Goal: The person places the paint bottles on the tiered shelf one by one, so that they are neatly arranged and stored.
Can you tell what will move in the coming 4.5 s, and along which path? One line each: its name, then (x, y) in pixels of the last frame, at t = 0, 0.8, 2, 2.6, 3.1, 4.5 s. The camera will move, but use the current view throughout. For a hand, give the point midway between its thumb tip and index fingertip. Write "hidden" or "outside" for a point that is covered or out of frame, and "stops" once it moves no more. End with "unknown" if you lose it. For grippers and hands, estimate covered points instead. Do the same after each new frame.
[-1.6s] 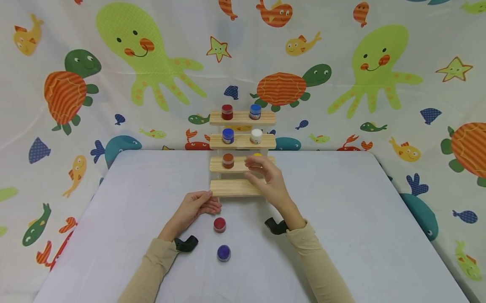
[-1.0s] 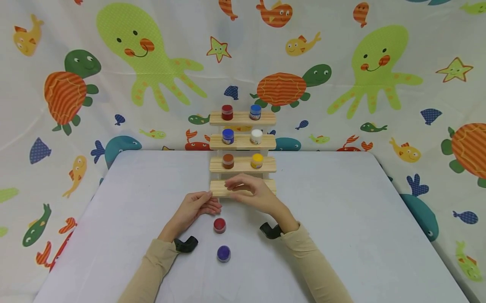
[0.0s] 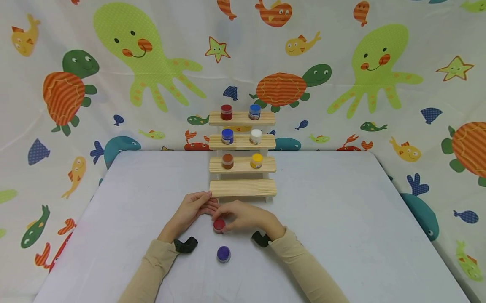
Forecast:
red paint bottle: (219, 225) (219, 225) (221, 210) (222, 198) (225, 189) (228, 184)
right hand: (213, 228) (213, 228) (213, 211) (216, 199) (219, 190) (221, 184)

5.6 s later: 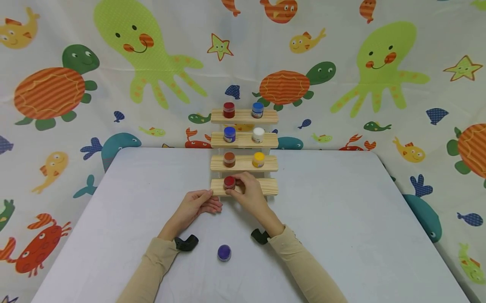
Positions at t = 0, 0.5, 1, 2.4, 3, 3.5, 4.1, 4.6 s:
right hand: (223, 185) (226, 184) (226, 184) (217, 244) (218, 257) (218, 257) (218, 255) (218, 249)

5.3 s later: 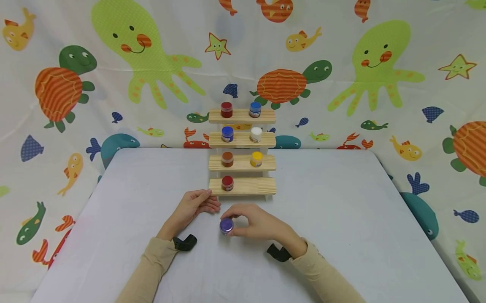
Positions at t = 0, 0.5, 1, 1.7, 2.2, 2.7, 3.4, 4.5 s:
purple paint bottle: (226, 226) (230, 213) (239, 199) (253, 180) (259, 178) (258, 180) stops
right hand: (219, 229) (223, 215) (233, 201) (247, 181) (252, 179) (253, 181) (252, 183) (258, 181)

